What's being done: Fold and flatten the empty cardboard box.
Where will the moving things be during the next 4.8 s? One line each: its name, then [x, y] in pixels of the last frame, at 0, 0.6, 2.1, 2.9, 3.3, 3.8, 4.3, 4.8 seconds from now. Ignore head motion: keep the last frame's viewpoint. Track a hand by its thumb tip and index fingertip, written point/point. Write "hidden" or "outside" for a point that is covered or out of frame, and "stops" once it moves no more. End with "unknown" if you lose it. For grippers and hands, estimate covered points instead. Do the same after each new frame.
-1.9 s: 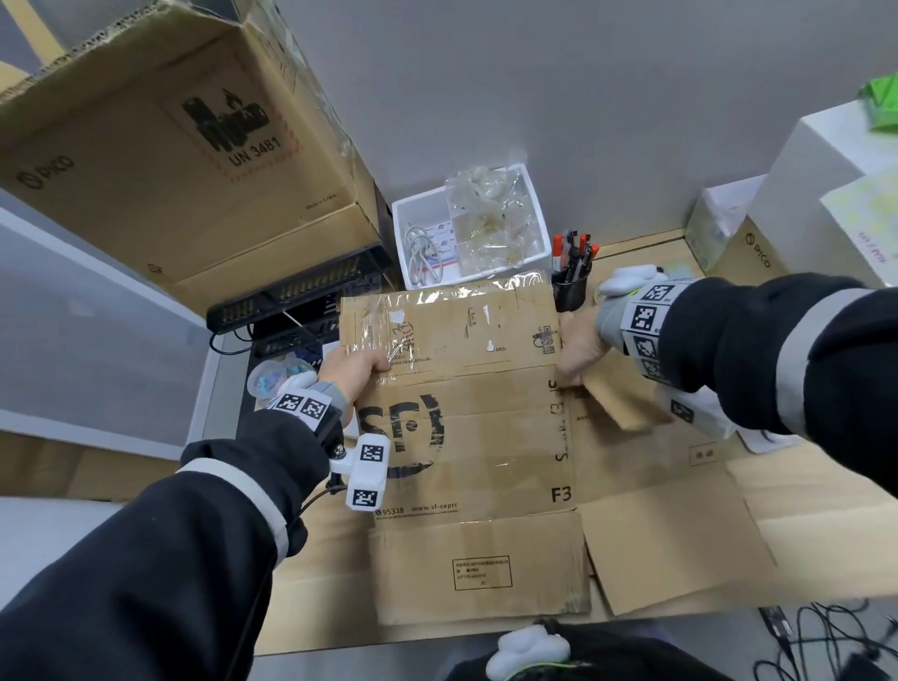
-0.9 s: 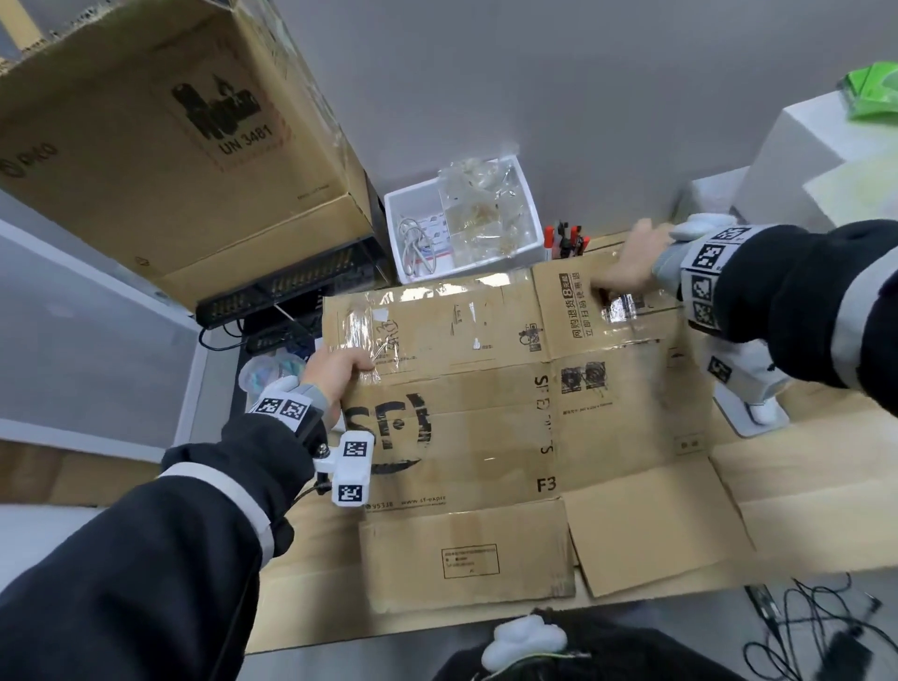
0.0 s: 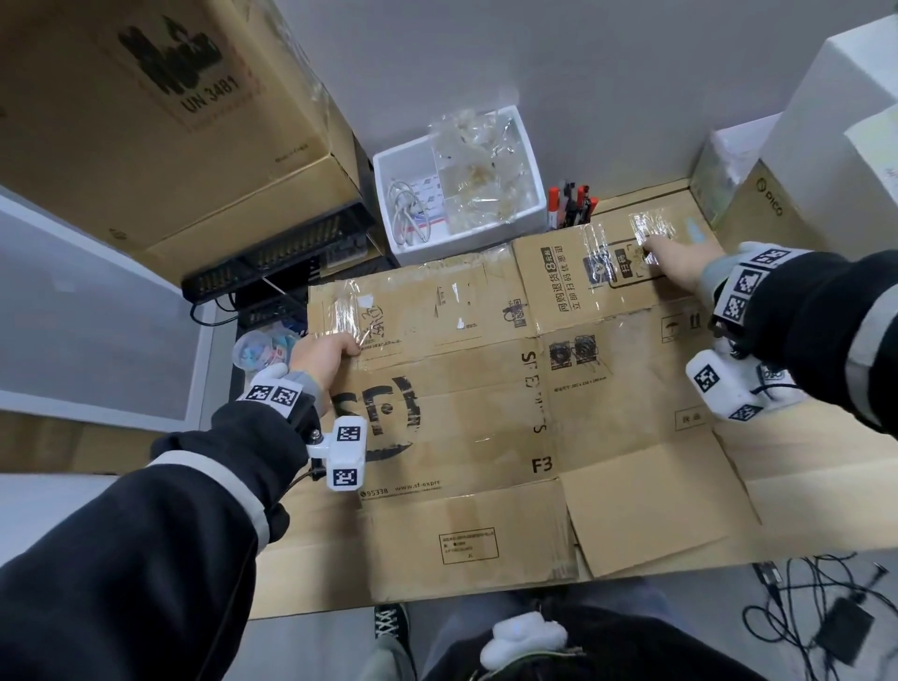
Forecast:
flattened brown cardboard box: [530, 407] [526, 399] [506, 452] [488, 464] [530, 445] [557, 426] [543, 443] [497, 431]
left hand: [360, 350]/[346, 347] [373, 350]/[331, 357] [402, 289]/[409, 316] [498, 219]/[481, 275] [484, 206]/[465, 257] [457, 298]/[456, 235] [434, 367]/[420, 321] [393, 392]/[375, 361]
right hand: [653, 238]/[689, 246] [652, 251]/[695, 255] [538, 264]/[566, 270] [470, 296]/[443, 272] [449, 327]/[443, 290] [481, 301]/[491, 298] [451, 362]/[451, 336] [553, 409]/[538, 356]

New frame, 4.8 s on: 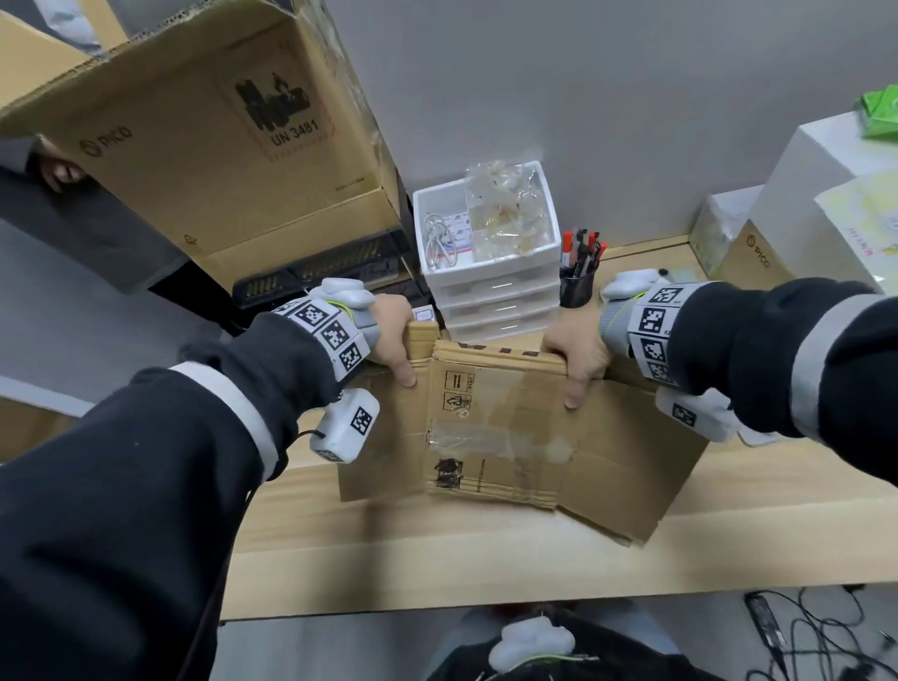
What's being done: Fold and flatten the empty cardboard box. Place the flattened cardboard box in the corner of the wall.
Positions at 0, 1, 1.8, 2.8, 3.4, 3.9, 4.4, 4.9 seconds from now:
flattened brown cardboard box: [508, 428] [478, 495] [247, 622] outside outside outside outside outside
left hand: [418, 385]/[405, 356] [378, 490]/[375, 471] outside outside outside outside unknown
right hand: [560, 410]/[548, 367] [553, 412]/[535, 406] [268, 513]/[253, 504] outside outside outside outside outside

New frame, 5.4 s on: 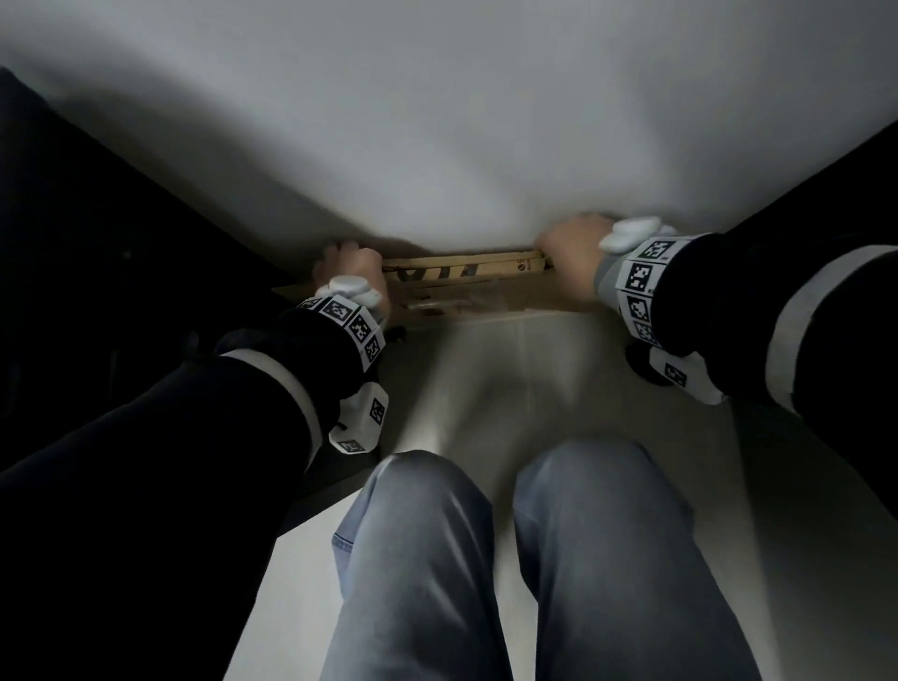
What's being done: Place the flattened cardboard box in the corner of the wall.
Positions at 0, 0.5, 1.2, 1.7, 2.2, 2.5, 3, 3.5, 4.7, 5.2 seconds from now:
flattened brown cardboard box: [466, 285] [466, 311] [473, 311] [474, 314] [478, 318] [479, 322] [492, 316] [492, 324] [497, 329] [511, 344]
left hand: [365, 289]/[369, 283] [388, 318]/[390, 306] [390, 317]/[397, 298] [390, 320]/[395, 289] [408, 330]/[407, 301] [412, 320]/[410, 301] [411, 310]/[418, 297] [415, 316]/[421, 294] [443, 333]/[438, 303] [454, 326]/[453, 304]
right hand: [554, 275]/[559, 276] [550, 299]/[543, 299] [541, 299]/[546, 286] [533, 305]/[552, 281] [538, 309]/[541, 291] [541, 303]/[541, 288] [553, 293]/[565, 279] [561, 300]/[564, 274] [553, 319]/[548, 290] [572, 314]/[569, 289]

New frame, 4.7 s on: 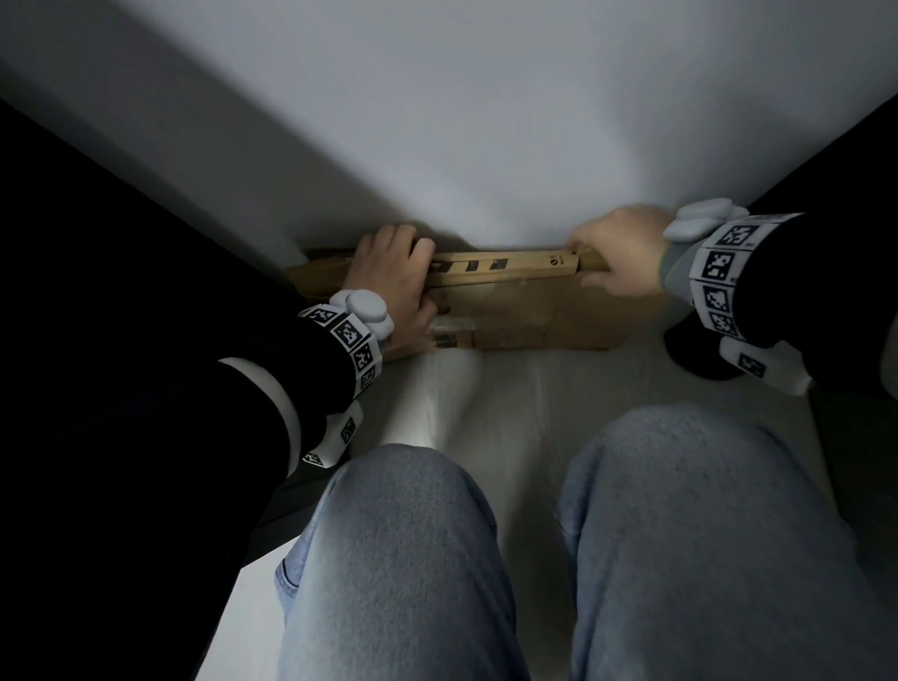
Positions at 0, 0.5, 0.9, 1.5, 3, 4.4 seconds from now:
flattened brown cardboard box: [502, 299] [522, 320] [519, 289] [519, 293] [562, 320] [602, 306]
left hand: [427, 305]/[420, 267] [443, 297]/[441, 268] [422, 271]/[427, 258] [455, 317]/[459, 265] [438, 304]/[415, 250] [596, 308]/[535, 282]
right hand: [579, 283]/[570, 244] [604, 275]/[598, 243] [606, 246]/[609, 214] [577, 296]/[561, 242] [620, 293]/[614, 265] [664, 284]/[630, 292]

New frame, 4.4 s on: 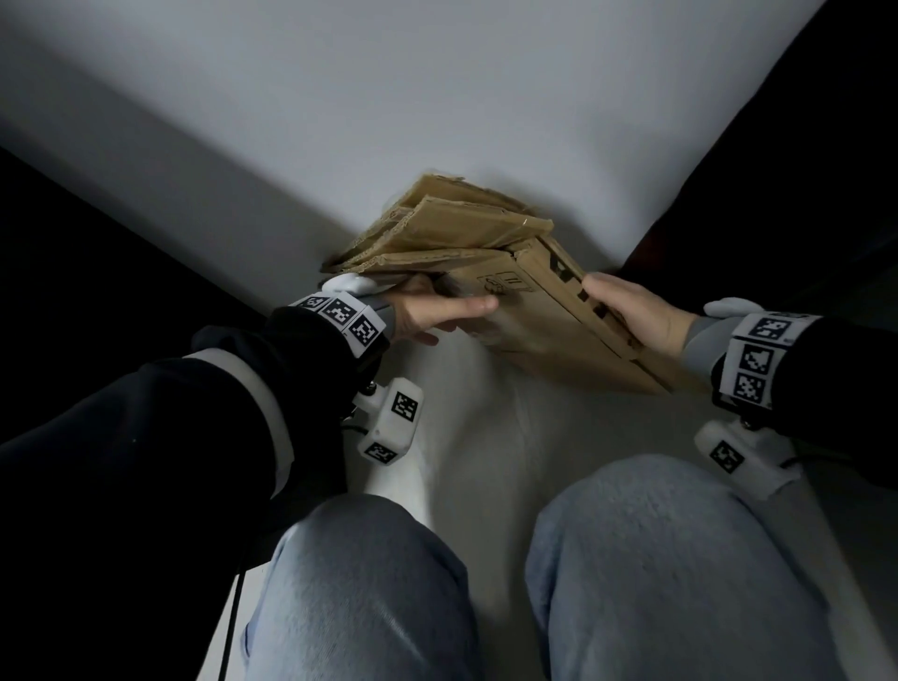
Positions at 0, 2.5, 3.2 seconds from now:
flattened brown cardboard box: [526, 302] [476, 337] [475, 337]
left hand: [508, 298]/[475, 292] [366, 411]/[351, 440] [379, 417]/[371, 448]

